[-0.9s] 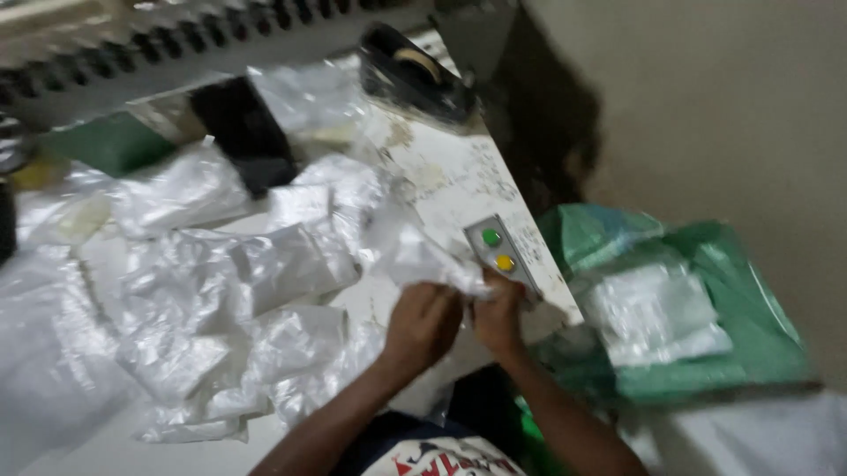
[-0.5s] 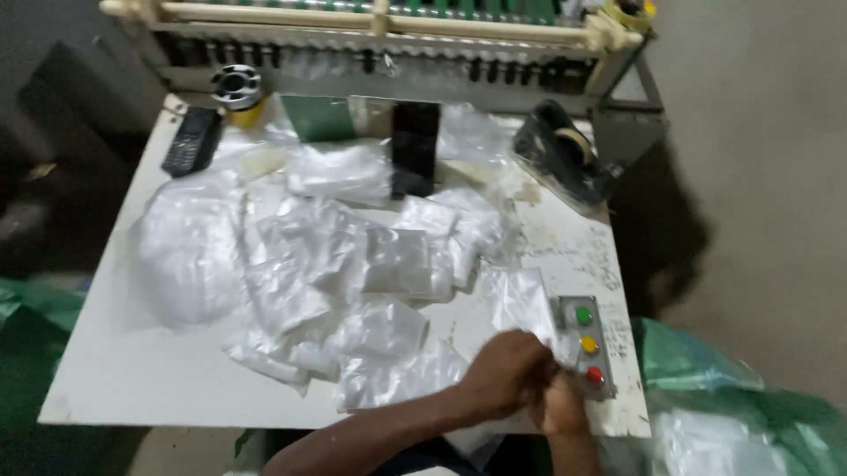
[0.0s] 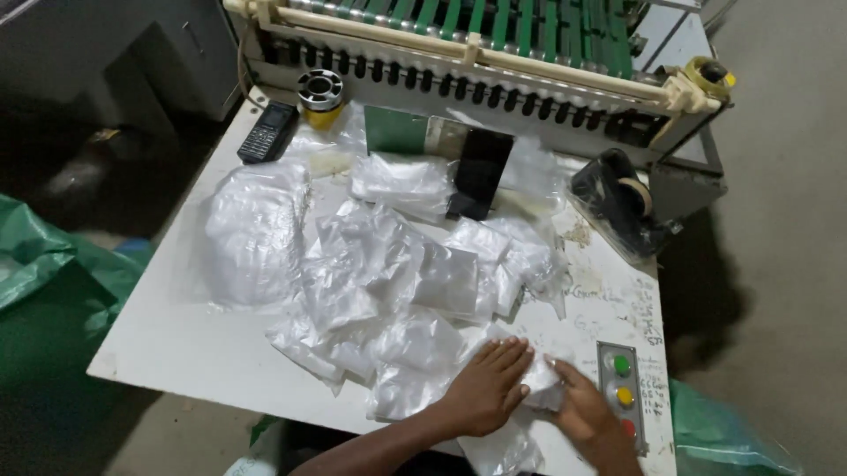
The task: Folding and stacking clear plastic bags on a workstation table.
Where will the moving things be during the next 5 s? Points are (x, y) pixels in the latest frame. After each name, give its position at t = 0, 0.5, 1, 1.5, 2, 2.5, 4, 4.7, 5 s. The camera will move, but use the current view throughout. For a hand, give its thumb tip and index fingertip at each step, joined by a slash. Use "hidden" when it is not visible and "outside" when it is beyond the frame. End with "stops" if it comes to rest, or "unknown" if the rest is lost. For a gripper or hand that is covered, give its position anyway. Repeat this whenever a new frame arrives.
crumpled thin clear plastic bag: (540, 378) (561, 297) (584, 295) stops
folded clear plastic bag packet: (492, 423) (504, 418) (506, 401) (514, 412) (487, 410) (487, 427) (492, 347) (425, 341) (398, 309)
small clear plastic bag packet: hidden hidden (523, 335) (562, 331) (570, 316) (570, 316) (570, 316) (559, 355) (539, 401)
left hand: (532, 389)/(536, 355) (519, 386)/(525, 337) (542, 393)/(539, 386) (506, 321)/(511, 329) (491, 376)/(495, 362) (489, 403)/(480, 395) (514, 380)/(518, 373) (434, 346)/(420, 325) (527, 414)/(538, 401)
right hand: (557, 361)/(533, 357) (502, 334)/(520, 295) (569, 383)/(575, 377) (546, 407)/(560, 380) (511, 400)/(518, 383) (501, 406)/(507, 409) (530, 361)/(535, 373) (552, 369)/(580, 363) (586, 390)/(558, 365)

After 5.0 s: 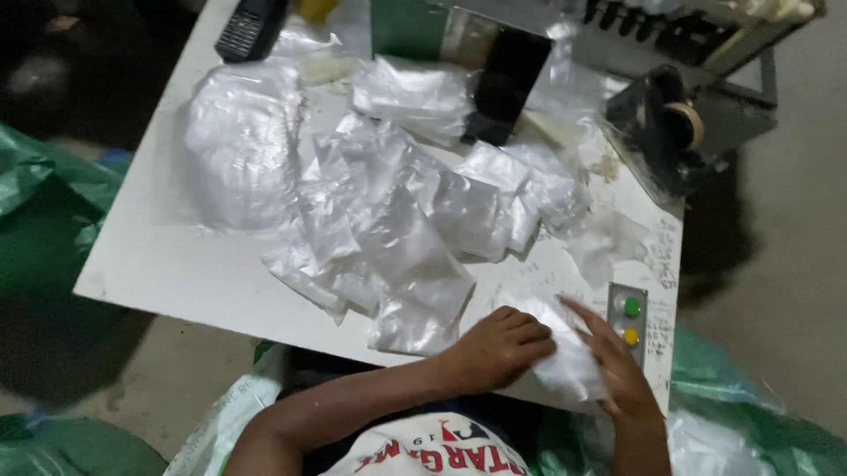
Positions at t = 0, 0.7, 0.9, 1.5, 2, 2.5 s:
small clear plastic bag packet: (561, 349) (506, 364) (497, 374) (493, 364) (579, 258) (540, 265)
left hand: (535, 353)/(549, 341) (518, 321)/(514, 315) (518, 341)/(500, 328) (510, 339)/(497, 339) (519, 308)/(521, 305) (526, 304)/(524, 308)
right hand: (597, 331)/(568, 304) (535, 329)/(535, 325) (528, 339)/(525, 326) (550, 351)/(551, 351) (712, 137)/(698, 155) (714, 157)/(709, 169)

